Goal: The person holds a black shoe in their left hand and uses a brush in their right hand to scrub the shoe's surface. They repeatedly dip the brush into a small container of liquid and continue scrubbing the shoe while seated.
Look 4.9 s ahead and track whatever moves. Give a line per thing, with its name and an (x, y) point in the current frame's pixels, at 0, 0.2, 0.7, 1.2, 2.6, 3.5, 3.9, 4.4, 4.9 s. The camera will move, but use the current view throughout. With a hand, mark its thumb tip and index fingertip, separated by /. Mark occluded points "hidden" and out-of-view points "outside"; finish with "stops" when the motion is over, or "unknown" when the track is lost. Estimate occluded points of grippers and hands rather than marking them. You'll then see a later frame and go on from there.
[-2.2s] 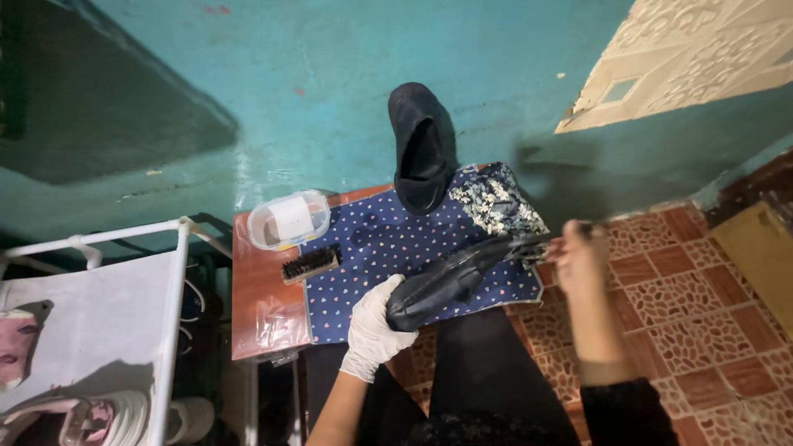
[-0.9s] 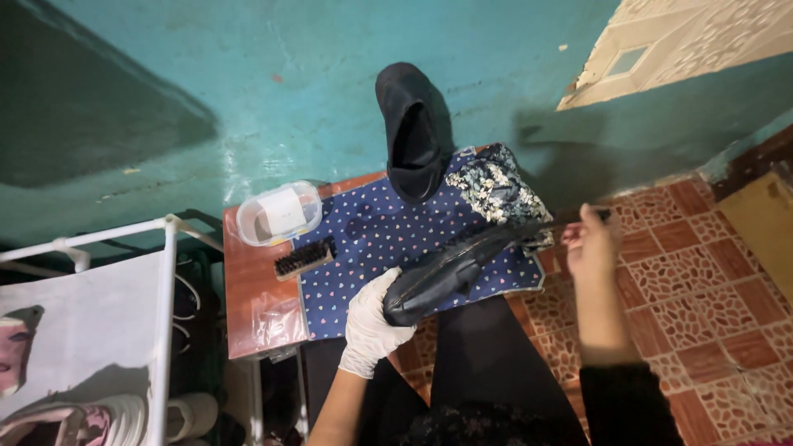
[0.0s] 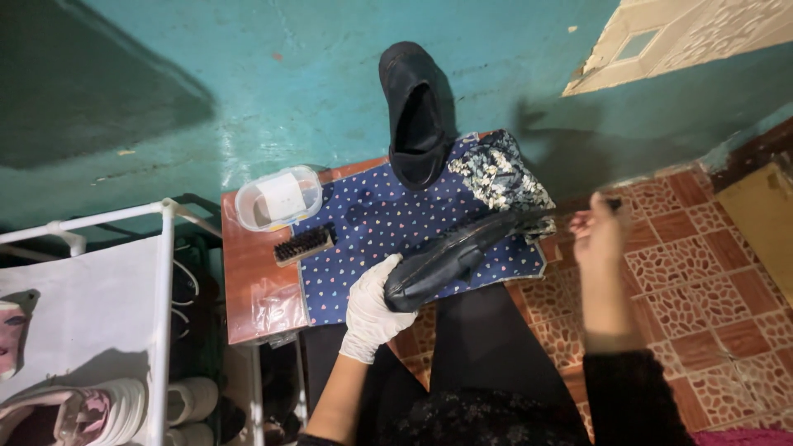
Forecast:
black toothbrush: (567, 212) (552, 216) (545, 214) (571, 206) (568, 205) (497, 228) (491, 230) (466, 250) (467, 249)
right hand: (599, 189)/(600, 199) (581, 188)/(586, 196) (568, 192)/(584, 195) (600, 189)/(613, 189) (594, 183)/(608, 182) (524, 203)/(537, 201) (511, 206)/(523, 203) (482, 227)/(494, 225) (482, 224)/(495, 223)

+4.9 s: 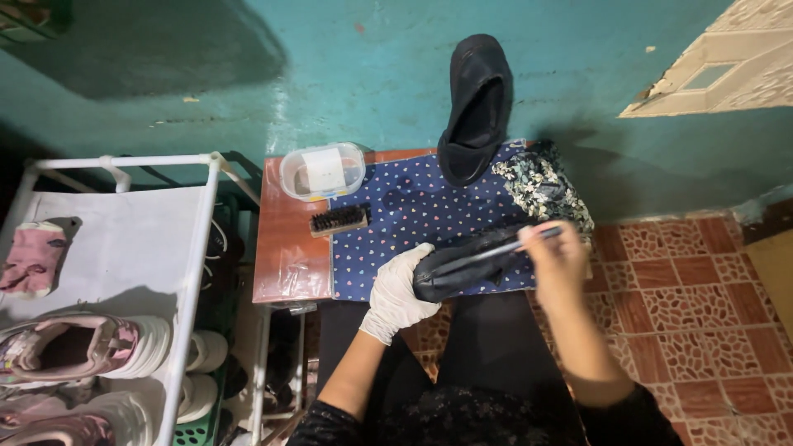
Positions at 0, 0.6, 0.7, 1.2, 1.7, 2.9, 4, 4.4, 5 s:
black toothbrush: (498, 251) (492, 255) (497, 259) (513, 239) (476, 250) (501, 236) (571, 227) (601, 231) (548, 242)
right hand: (517, 229)/(530, 230) (506, 243)/(522, 239) (509, 249)/(519, 246) (537, 231)/(539, 232) (492, 240)/(498, 252) (537, 234)/(537, 235) (614, 223)/(593, 220) (634, 224)/(630, 222) (563, 240)/(583, 251)

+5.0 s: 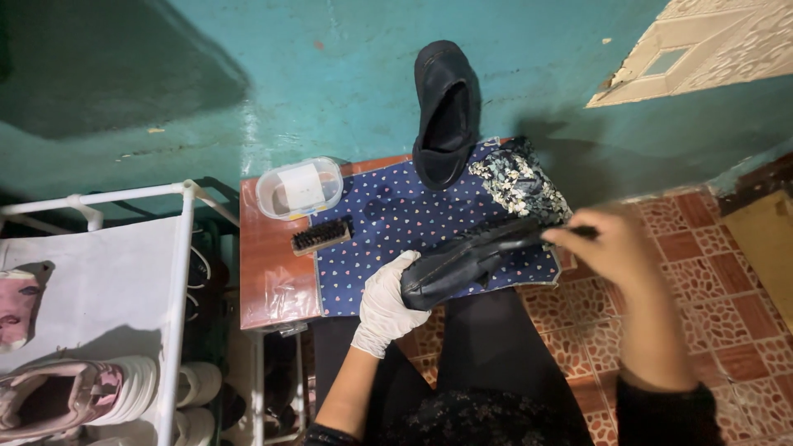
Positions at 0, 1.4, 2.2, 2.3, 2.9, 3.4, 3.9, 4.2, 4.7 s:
black toothbrush: (533, 240) (516, 241) (503, 245) stops
right hand: (547, 238)/(567, 247) (528, 237)/(550, 229) (521, 239)/(542, 233) (523, 239)/(543, 233) (522, 239)/(542, 236) (519, 241)/(540, 236) (518, 241)/(538, 235) (522, 240)/(541, 243) (519, 239)/(533, 244)

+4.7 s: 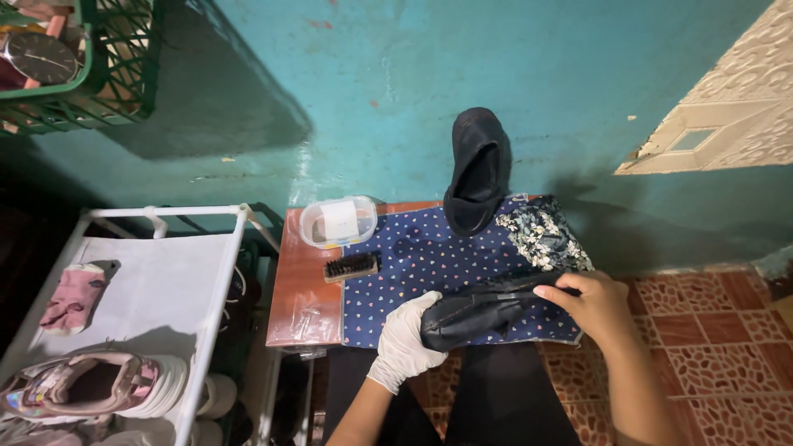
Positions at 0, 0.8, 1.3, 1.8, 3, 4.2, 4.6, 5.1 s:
black toothbrush: (523, 295) (532, 290) (538, 292) (548, 291) stops
left hand: (444, 347)/(446, 300) (441, 349)/(447, 309) (441, 344)/(443, 307) (440, 348)/(441, 321) (443, 342)/(447, 315) (441, 345)/(446, 309) (440, 350)/(440, 297) (442, 350)/(440, 298)
right hand: (539, 291)/(554, 298) (554, 285)/(566, 286) (557, 292)/(565, 290) (570, 291)/(577, 272) (583, 278)/(589, 275) stops

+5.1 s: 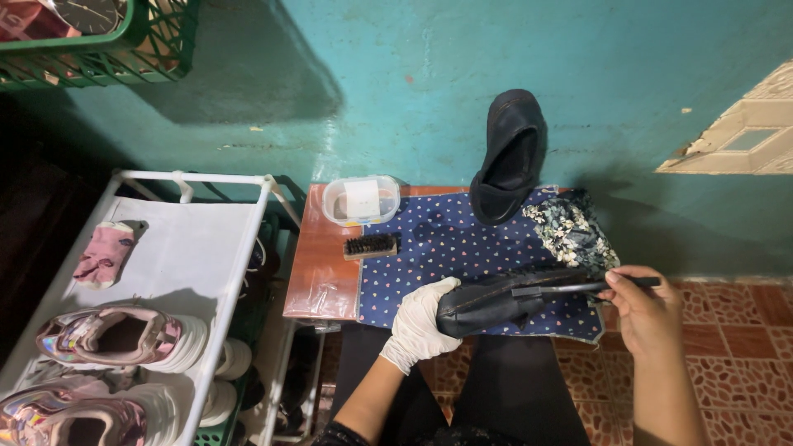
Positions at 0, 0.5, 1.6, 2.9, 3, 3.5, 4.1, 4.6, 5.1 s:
black slip-on shoe: (504, 302) (504, 303) (509, 295) (505, 300) (503, 301) (464, 305) stops
black toothbrush: (576, 287) (576, 289) (621, 273) (529, 240) (494, 220) (382, 188) (376, 185) (385, 185) (366, 186)
left hand: (458, 336)/(461, 284) (458, 334)/(466, 294) (461, 332)/(459, 277) (463, 333)/(461, 279) (462, 333)/(462, 280) (448, 322)/(442, 304) (451, 325)/(451, 275) stops
right hand: (609, 278)/(616, 275) (609, 278)/(617, 276) (643, 258)/(656, 254) (561, 232)/(574, 232) (522, 219)/(535, 218) (402, 184)/(399, 181) (406, 180)/(396, 190) (416, 187)/(404, 193) (397, 189)/(386, 198)

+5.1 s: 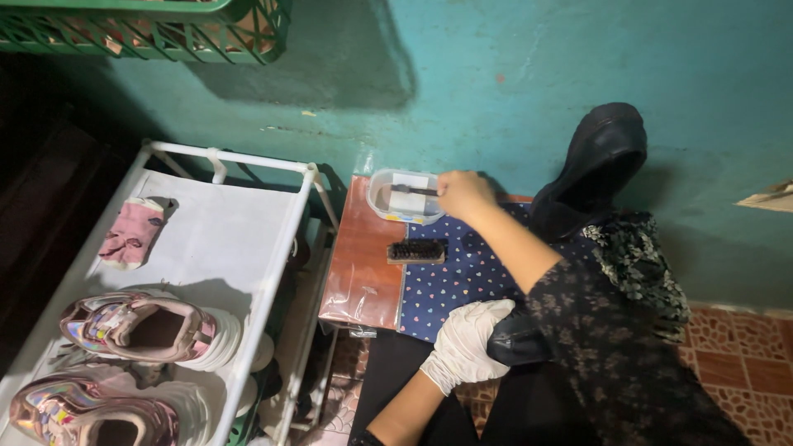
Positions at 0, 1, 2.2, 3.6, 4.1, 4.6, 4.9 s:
black slip-on shoe: (523, 338) (534, 344) (544, 348) (572, 342) (575, 345) (574, 342) (565, 343)
black toothbrush: (419, 191) (434, 209) (439, 201) (618, 331) (667, 330) (673, 335) (594, 342)
left hand: (507, 357)/(510, 305) (512, 359)/(506, 341) (517, 365)/(516, 340) (515, 375)/(518, 312) stops
right hand: (453, 198)/(440, 206) (460, 208)/(459, 215) (468, 209)/(466, 216) (658, 314)/(659, 313) (717, 313)/(719, 312) (725, 318)/(727, 319) (629, 325)/(625, 327)

